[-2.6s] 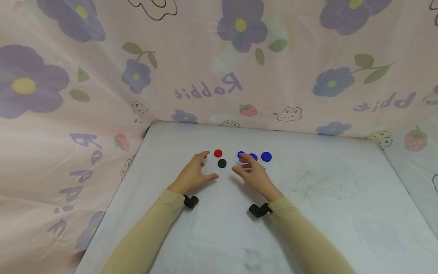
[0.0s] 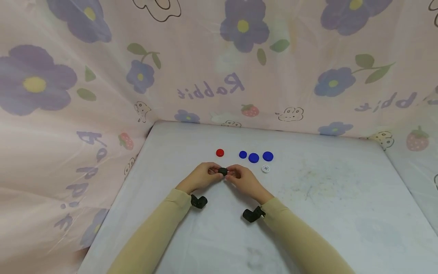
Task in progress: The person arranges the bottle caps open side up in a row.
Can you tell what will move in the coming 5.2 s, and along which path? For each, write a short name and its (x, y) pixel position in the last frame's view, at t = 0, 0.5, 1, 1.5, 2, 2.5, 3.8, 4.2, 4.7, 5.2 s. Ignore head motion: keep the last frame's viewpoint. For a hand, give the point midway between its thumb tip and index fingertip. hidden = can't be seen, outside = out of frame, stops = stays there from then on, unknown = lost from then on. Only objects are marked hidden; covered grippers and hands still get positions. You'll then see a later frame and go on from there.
left hand: (224, 174) (224, 174) (224, 171) (224, 170) (223, 168) (222, 166) (220, 179) (219, 179) (217, 162) (220, 156)
right hand: (228, 175) (227, 175) (226, 174) (228, 172) (228, 172) (228, 171) (225, 179) (225, 179) (227, 165) (225, 157)

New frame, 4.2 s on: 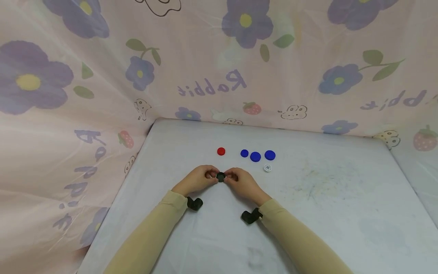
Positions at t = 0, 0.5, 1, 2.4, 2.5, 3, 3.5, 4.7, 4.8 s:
red bottle cap: (221, 151) (221, 151) (221, 151) (221, 158) (222, 159) (225, 164) stops
left hand: (220, 179) (218, 161) (221, 155) (223, 160) (223, 161) (225, 165) stops
right hand: (227, 178) (229, 164) (226, 155) (226, 160) (226, 160) (228, 165) (231, 166) stops

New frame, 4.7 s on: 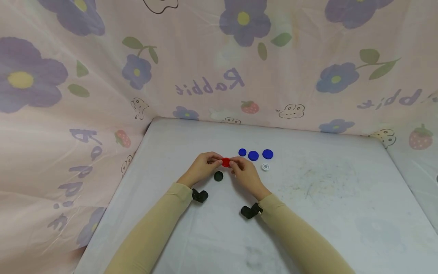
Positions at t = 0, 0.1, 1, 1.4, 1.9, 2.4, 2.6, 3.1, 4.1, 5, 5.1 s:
red bottle cap: (226, 162) (226, 162) (227, 171) (224, 176) (218, 177) stops
left hand: (225, 162) (225, 162) (226, 176) (223, 179) (217, 180) (225, 174) (236, 176) (263, 180) (265, 177) stops
right hand: (231, 163) (231, 163) (231, 172) (228, 178) (222, 179) (235, 174) (250, 172) (272, 170) (269, 173) stops

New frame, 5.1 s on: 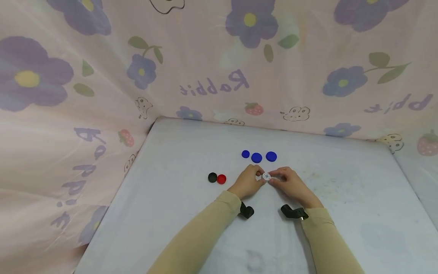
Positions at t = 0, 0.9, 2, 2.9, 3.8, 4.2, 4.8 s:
white bottle cap: (266, 176) (263, 176) (263, 170) (259, 171) (232, 172) (232, 175) (230, 180)
left hand: (268, 179) (266, 178) (263, 171) (259, 170) (233, 172) (232, 176) (230, 182)
right hand: (271, 178) (268, 177) (268, 171) (266, 170) (237, 172) (236, 178) (233, 183)

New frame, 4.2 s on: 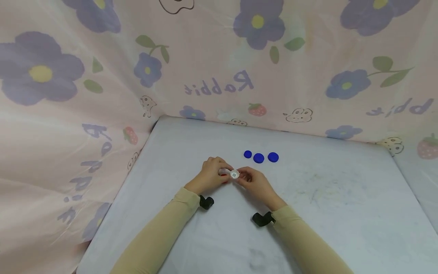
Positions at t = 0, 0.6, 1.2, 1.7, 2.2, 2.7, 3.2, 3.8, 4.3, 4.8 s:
small blue bottle cap: (248, 154) (248, 154) (248, 154) (248, 154) (248, 154) (248, 154) (248, 154) (245, 155) (242, 160) (242, 168)
left hand: (234, 176) (233, 182) (232, 182) (237, 171) (247, 158) (250, 154) (248, 157) (247, 158) (245, 162) (243, 170)
right hand: (238, 178) (236, 182) (236, 183) (245, 174) (255, 157) (253, 154) (252, 156) (250, 156) (247, 161) (246, 170)

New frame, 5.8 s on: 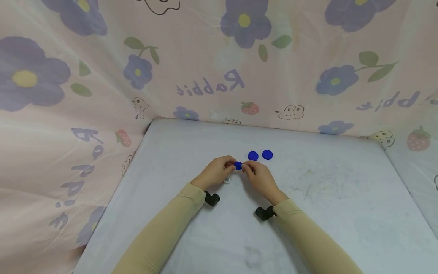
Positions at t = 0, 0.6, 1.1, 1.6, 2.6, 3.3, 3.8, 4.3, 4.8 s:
small blue bottle cap: (238, 165) (238, 166) (238, 165) (236, 167) (236, 179) stops
left hand: (239, 166) (239, 167) (238, 165) (236, 169) (236, 181) (236, 182) (236, 182) (239, 178) (247, 166)
right hand: (244, 167) (244, 167) (243, 167) (241, 169) (240, 182) (240, 182) (240, 183) (248, 178) (257, 170)

